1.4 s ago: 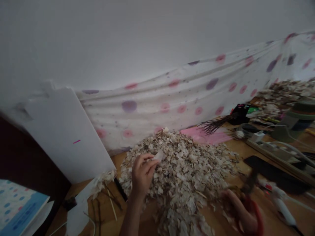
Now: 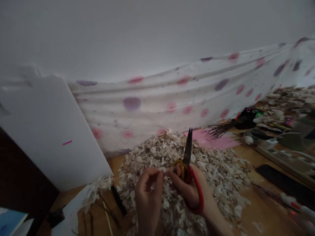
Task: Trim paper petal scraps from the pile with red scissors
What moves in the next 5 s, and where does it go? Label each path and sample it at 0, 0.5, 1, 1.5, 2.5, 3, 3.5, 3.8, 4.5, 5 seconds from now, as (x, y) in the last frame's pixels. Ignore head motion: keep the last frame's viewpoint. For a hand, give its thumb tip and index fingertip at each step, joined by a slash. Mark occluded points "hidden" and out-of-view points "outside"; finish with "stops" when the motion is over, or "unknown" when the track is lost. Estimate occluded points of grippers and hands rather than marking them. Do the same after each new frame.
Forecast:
red-handled scissors: (187, 169) (183, 166) (185, 171) (165, 194) (150, 219) (151, 209) (150, 206) (159, 198) (163, 202) (163, 198)
white paper petal: (164, 171) (157, 169) (159, 175) (123, 185) (131, 184) (128, 183) (125, 185) (121, 189) (136, 189) (136, 186)
left hand: (161, 172)/(160, 175) (154, 172)/(153, 182) (160, 176)/(161, 177) (127, 184)/(129, 190) (132, 187)/(135, 202) (130, 186)/(133, 198) (127, 186)/(129, 198) (127, 187)/(130, 192) (143, 191)/(142, 199) (142, 188)/(137, 202)
right hand: (165, 172)/(178, 176) (162, 173)/(174, 178) (162, 177)/(175, 181) (164, 224)/(151, 189) outside/(134, 203) outside/(142, 209) outside/(152, 213) outside/(165, 206) outside/(158, 199) outside/(168, 202)

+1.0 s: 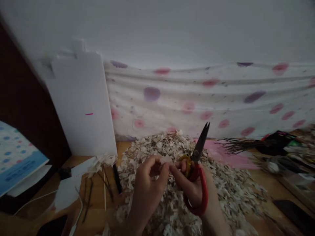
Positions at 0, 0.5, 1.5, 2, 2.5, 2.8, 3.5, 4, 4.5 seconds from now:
red-handled scissors: (194, 165) (170, 177) (152, 192) (153, 187) (152, 184) (163, 179) (166, 185) (165, 182) (166, 181)
white paper petal: (166, 161) (132, 156) (141, 158) (137, 156) (134, 157) (131, 158) (144, 163) (144, 161) (140, 161)
left hand: (167, 162)/(167, 165) (136, 156)/(136, 163) (140, 160)/(139, 174) (139, 159)/(138, 171) (136, 158)/(135, 169) (137, 158)/(138, 164) (151, 167)/(147, 174) (149, 165)/(141, 175) (147, 164)/(144, 171)
right hand: (169, 164)/(180, 173) (165, 201)/(155, 170) (138, 235)/(137, 177) (142, 221)/(142, 186) (138, 214)/(150, 194) (156, 212)/(164, 191) (160, 227)/(159, 184) (159, 214)/(167, 190) (150, 194)/(171, 192)

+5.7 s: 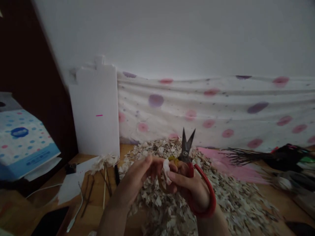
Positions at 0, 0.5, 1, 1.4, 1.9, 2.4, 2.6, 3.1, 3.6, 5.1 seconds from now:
red-handled scissors: (186, 165) (185, 165) (162, 177) (160, 181) (161, 180) (161, 179) (160, 179) (161, 182) (162, 181) (158, 179)
white paper petal: (167, 170) (168, 169) (141, 150) (148, 155) (149, 154) (149, 152) (148, 152) (147, 156) stops
left hand: (154, 156)/(167, 167) (165, 169)/(165, 177) (137, 151)/(142, 151) (147, 156)/(147, 162) (148, 154)/(146, 160) (147, 152)/(148, 156) (146, 152)/(148, 156) (143, 155)/(144, 161) (141, 151)/(143, 158) (142, 153)/(142, 162)
right hand: (168, 171)/(173, 177) (175, 168)/(168, 185) (160, 201)/(153, 173) (161, 206)/(146, 173) (161, 202)/(148, 182) (158, 195)/(147, 184) (156, 197)/(151, 191) (157, 207)/(163, 201) (144, 196)/(165, 197) (149, 198)/(160, 197)

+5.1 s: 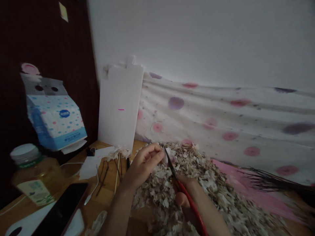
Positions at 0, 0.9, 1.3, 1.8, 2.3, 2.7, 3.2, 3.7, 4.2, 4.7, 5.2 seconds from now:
red-handled scissors: (177, 180) (198, 176) (210, 174) (209, 173) (186, 181) (181, 181) (179, 181) (179, 181) (187, 175) (176, 172) (169, 174)
white paper petal: (166, 154) (165, 155) (179, 161) (187, 173) (167, 157) (168, 160) (169, 163) (168, 162) (164, 152) (162, 151) (162, 151)
left hand: (164, 151)/(162, 160) (167, 151)/(167, 158) (177, 157)/(181, 164) (184, 167)/(184, 175) (166, 153)/(167, 159) (169, 157)/(169, 163) (170, 157)/(170, 164) (168, 156)/(167, 165) (163, 150)/(164, 154) (159, 150)/(162, 152) (160, 151)/(162, 151)

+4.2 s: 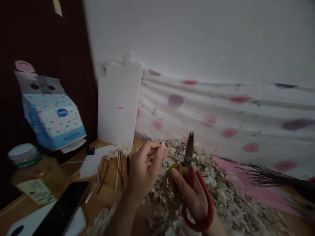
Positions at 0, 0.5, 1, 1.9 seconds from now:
red-handled scissors: (188, 172) (176, 170) (169, 171) (175, 171)
right hand: (175, 170)/(173, 188) (172, 182)/(163, 173) (163, 195)/(161, 176) (160, 172)/(176, 183)

